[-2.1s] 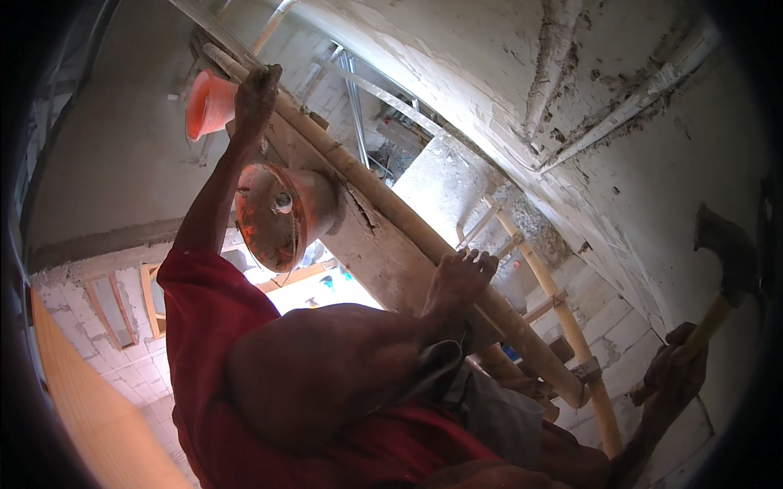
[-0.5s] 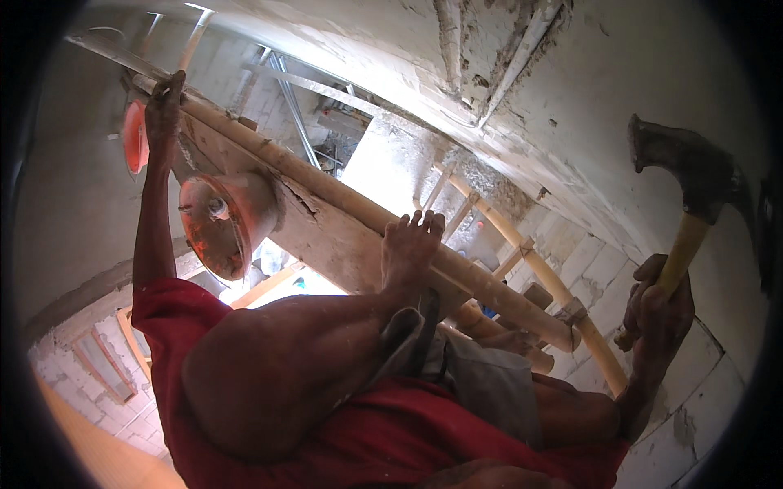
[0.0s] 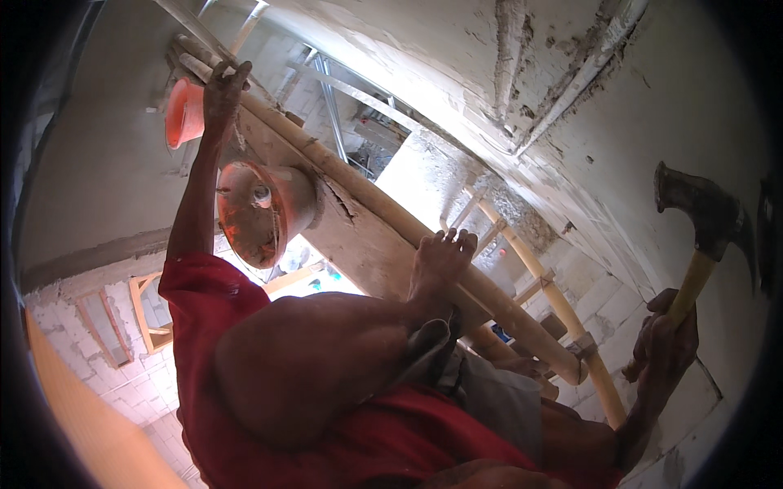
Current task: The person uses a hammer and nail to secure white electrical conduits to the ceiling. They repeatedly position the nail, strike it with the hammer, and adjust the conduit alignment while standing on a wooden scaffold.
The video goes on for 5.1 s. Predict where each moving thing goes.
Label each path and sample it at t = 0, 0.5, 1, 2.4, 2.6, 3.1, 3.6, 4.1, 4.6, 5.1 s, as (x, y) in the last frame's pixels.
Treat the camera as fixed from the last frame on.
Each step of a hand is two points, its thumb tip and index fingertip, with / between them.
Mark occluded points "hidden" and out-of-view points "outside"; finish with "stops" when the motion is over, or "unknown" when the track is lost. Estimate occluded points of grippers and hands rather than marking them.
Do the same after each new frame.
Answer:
large metal nail: hidden (215, 132) (474, 115) hidden hidden hidden hidden hidden hidden hidden
left hand: (248, 67)/(240, 62) (160, 97)/(175, 87) (469, 63)/(480, 29) unknown

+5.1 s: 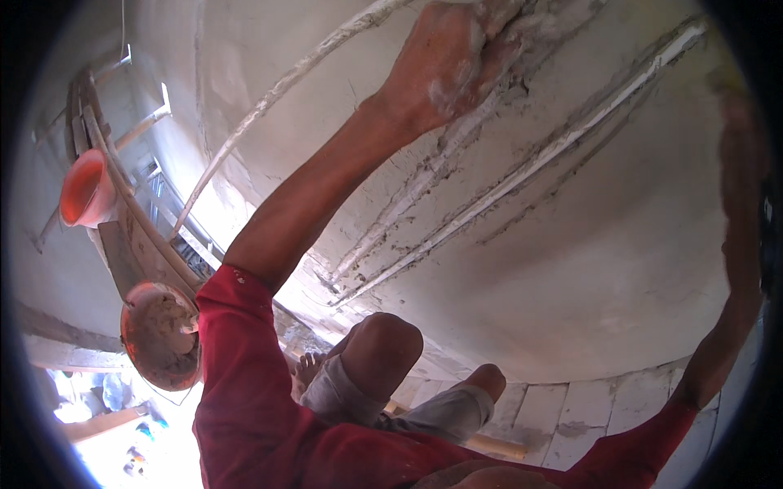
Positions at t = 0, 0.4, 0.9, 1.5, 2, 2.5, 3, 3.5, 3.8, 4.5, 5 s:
claw hammer with yellow handle: hidden (711, 237) (686, 258) (708, 134) (695, 117) (665, 258) (651, 260) (602, 123) (572, 339) (475, 317) (451, 325)
white electrical conduit: (263, 105) (263, 105) (263, 105) (263, 105) (263, 105) (263, 105) (263, 105) (263, 105) (263, 105) (263, 105) (226, 177)
large metal nail: hidden hidden hidden (459, 95) hidden hidden hidden hidden (328, 277) hidden hidden
left hand: (524, 29)/(513, 12) (542, 43)/(529, 31) (549, 45)/(537, 32) (461, 72)/(460, 49) (485, 96)/(483, 72) (515, 86)/(499, 76) (502, 72)/(493, 70) (476, 132)/(470, 111) (311, 255)/(315, 249) (349, 269)/(344, 254) (195, 196)/(185, 185)
right hand: (727, 152)/(724, 126) (721, 172)/(722, 140) (701, 180)/(705, 151) (698, 168)/(681, 185) (690, 179)/(687, 166) (682, 205)/(693, 162) (666, 180)/(668, 144) (598, 183)/(589, 191) (624, 271)/(609, 275) (468, 336)/(461, 348) (438, 346)/(438, 352)

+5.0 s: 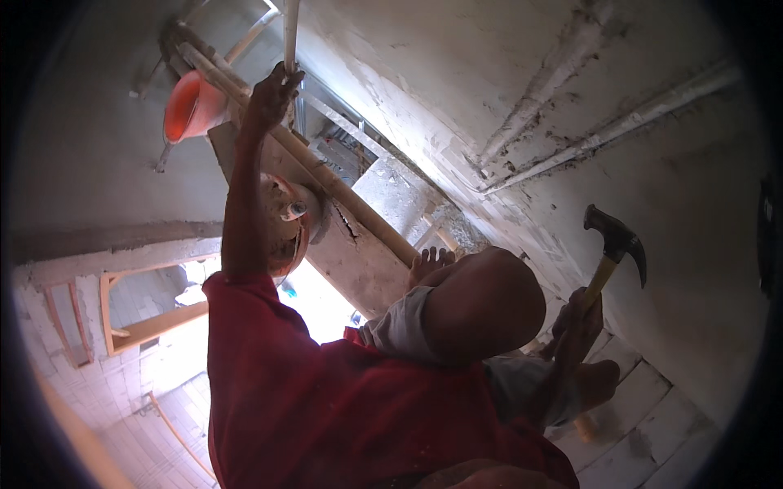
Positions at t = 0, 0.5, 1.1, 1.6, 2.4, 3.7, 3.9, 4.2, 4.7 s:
claw hammer with yellow handle: (604, 270) (605, 285) (591, 283) (554, 252) (497, 183) (605, 109) (605, 86) (637, 48) hidden
white electrical conduit: (291, 43) (479, 83) (558, 90) (547, 97) (546, 90) outside outside hidden hidden
left hand: (300, 73)/(290, 65) (437, 122)/(449, 111) (517, 125)/(516, 112) (520, 123)/(520, 117) (518, 129)/(520, 118) (543, 92)/(544, 79) (552, 84)/(555, 84) (571, 69)/(563, 79) (587, 44)/(577, 66)
right hand: (579, 292)/(576, 298) (583, 313)/(586, 321) (568, 311)/(570, 318) (549, 284)/(548, 291) (506, 196)/(511, 198) (636, 173)/(641, 142) (637, 164)/(644, 130) (674, 140)/(675, 107) unknown

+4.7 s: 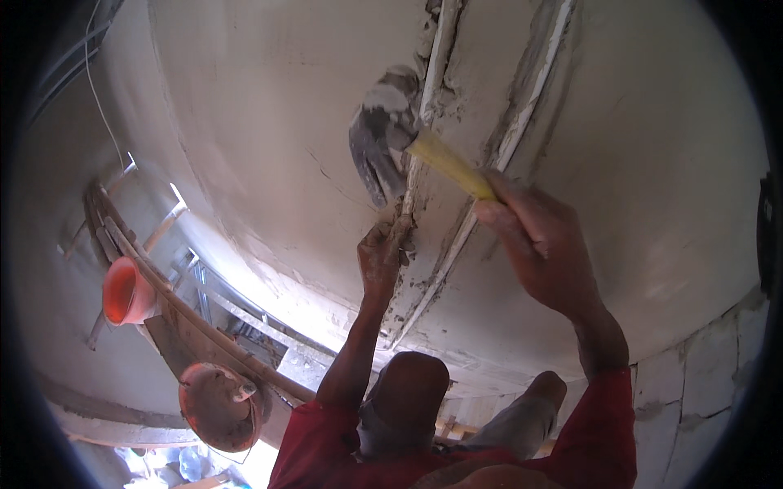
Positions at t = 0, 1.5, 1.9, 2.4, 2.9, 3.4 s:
claw hammer with yellow handle: (436, 153) (533, 59) (592, 309) (565, 363) (565, 370) (559, 386)
white electrical conduit: (429, 98) (402, 192) (416, 248) (426, 261) (411, 266) (418, 262)
left hand: (409, 221)/(408, 237) (372, 288)/(363, 281) (361, 341)/(369, 343) (379, 326)/(387, 330) (376, 336)/(374, 339) (380, 337)/(374, 340)
right hand: (494, 201)/(493, 171) (553, 111)/(545, 79) (571, 323)/(559, 325) (545, 375)/(542, 384) (549, 388)/(545, 392) (536, 400)/(538, 397)

